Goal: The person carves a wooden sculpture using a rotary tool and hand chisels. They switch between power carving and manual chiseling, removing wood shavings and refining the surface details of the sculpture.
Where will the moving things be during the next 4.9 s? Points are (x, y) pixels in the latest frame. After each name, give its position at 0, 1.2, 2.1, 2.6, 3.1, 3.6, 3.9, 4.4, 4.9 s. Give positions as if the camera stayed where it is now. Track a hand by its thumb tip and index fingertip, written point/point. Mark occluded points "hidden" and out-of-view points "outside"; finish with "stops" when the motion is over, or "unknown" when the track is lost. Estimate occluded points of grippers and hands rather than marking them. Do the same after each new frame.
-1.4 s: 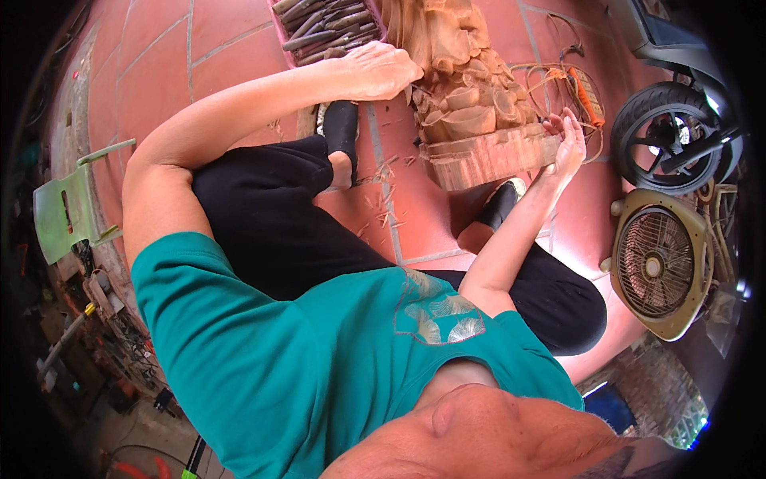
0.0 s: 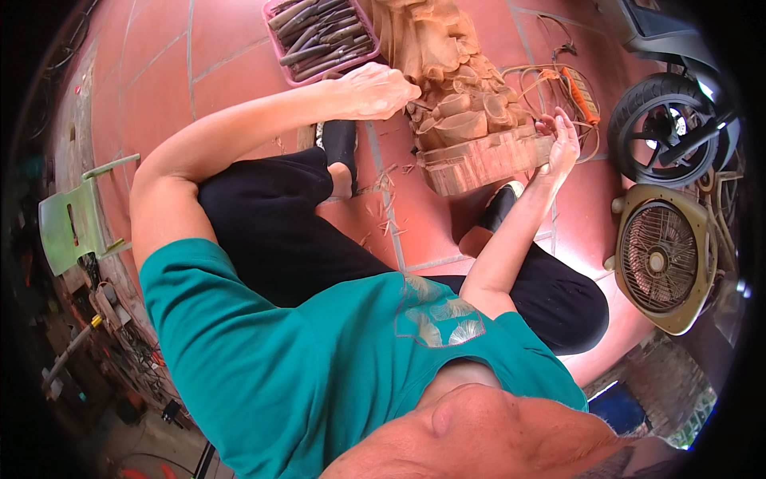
thin carving chisel: (410, 102) (417, 89) (410, 87) (386, 77) (264, 64) (319, 39) hidden hidden hidden
left hand: (402, 96)/(398, 95) (412, 85)/(402, 83) (403, 80)/(397, 80) (371, 77)/(367, 76) (297, 49)/(296, 48) (333, 45)/(330, 35) (284, 58)/(274, 51) (297, 77)/(286, 69) (285, 86)/(276, 76)
right hand: (558, 115)/(556, 107) (559, 113)/(556, 106) (558, 112)/(556, 105) (555, 111)/(553, 103) (555, 110)/(553, 102) (562, 115)/(560, 108) (562, 117)/(559, 110) (583, 62)/(577, 51) (465, 50)/(467, 45)

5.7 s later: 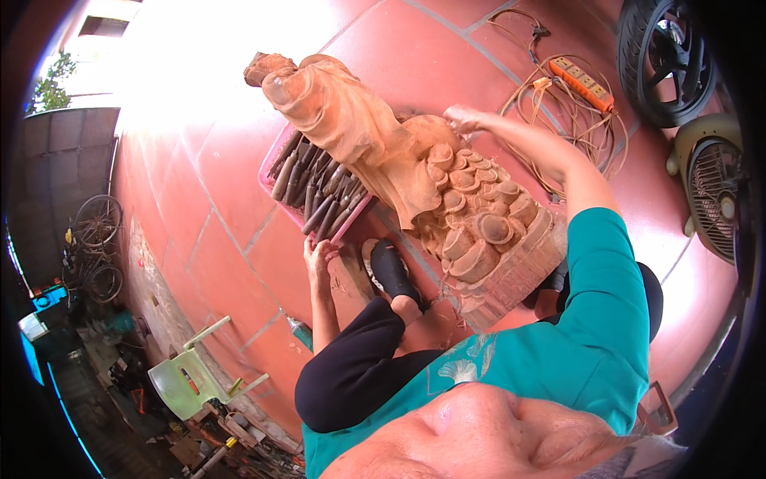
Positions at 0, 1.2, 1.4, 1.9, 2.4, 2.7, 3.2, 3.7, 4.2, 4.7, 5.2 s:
pink plastic basket of chisels: (316, 184) (316, 184) (316, 184) (316, 184) (319, 180) (317, 179) (313, 187) (294, 246) (289, 256) stops
wide chisel with thick wooden handle: hidden (303, 251) (302, 210) (272, 290) stops
left hand: (320, 249)/(311, 241) (341, 219)/(352, 211) (320, 209)/(309, 201) (309, 207)/(291, 203) (301, 208)/(302, 204) (301, 206)/(303, 203) (299, 215)/(302, 209) (284, 271)/(287, 269) (253, 252)/(251, 248) (253, 245)/(254, 241) (261, 242)/(256, 238)
right hand: (436, 130)/(444, 135) (348, 226)/(354, 225) (355, 207)/(352, 206) (423, 175)/(400, 149) (424, 175)/(406, 152) (425, 173)/(408, 150) (429, 170)/(410, 149) stops

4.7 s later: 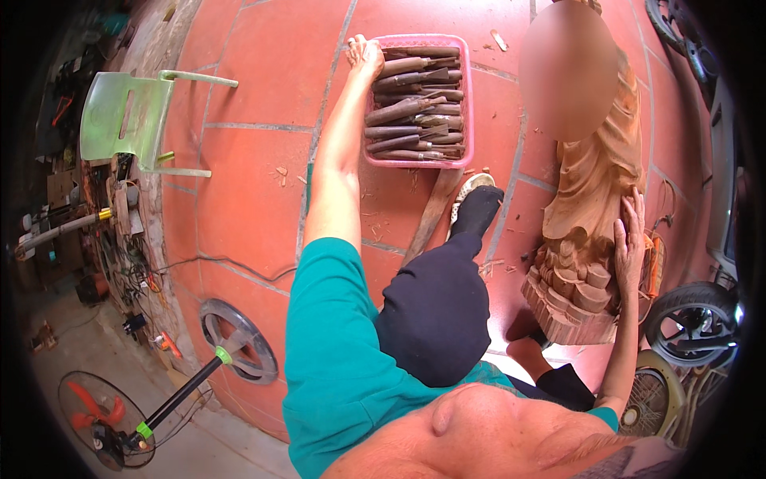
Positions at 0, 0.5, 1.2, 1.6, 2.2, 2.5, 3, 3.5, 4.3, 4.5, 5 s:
flat tapered metal scraper blade: (421, 51) (413, 50) (419, 45) (422, 49) (426, 83) (429, 83) (562, 147) (613, 210) (634, 233) (631, 211) (650, 235)
left hand: (374, 48)/(374, 46) (382, 54)/(381, 47) (376, 47)/(376, 49) (353, 53)/(357, 58) (387, 86)/(383, 75) (399, 86)/(397, 75) (460, 113)/(461, 117) (567, 183)/(566, 176) (576, 203)/(582, 200) (575, 180)/(588, 158) (568, 175)/(570, 179)

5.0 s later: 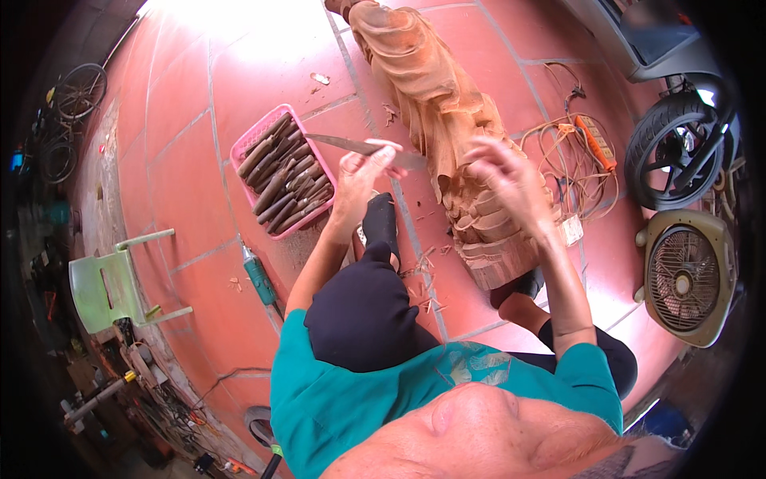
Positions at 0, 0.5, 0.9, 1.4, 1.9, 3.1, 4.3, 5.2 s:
flat tapered metal scraper blade: (367, 150) (357, 26) (372, 7) (426, 8) (447, 12) (426, 14) (466, 27) (453, 16)
left hand: (386, 148)/(397, 148) (387, 38)/(386, 39) (397, 20)/(393, 20) (437, 26)/(420, 29) (452, 32)/(429, 33) (438, 35)/(420, 39) (454, 39)/(433, 34) (445, 26)/(432, 26)
right hand: (477, 166)/(475, 145) (536, 173)/(538, 164) (533, 173)/(535, 162) (532, 174)/(534, 163) (530, 172)/(531, 161) (526, 172)/(529, 159) unknown

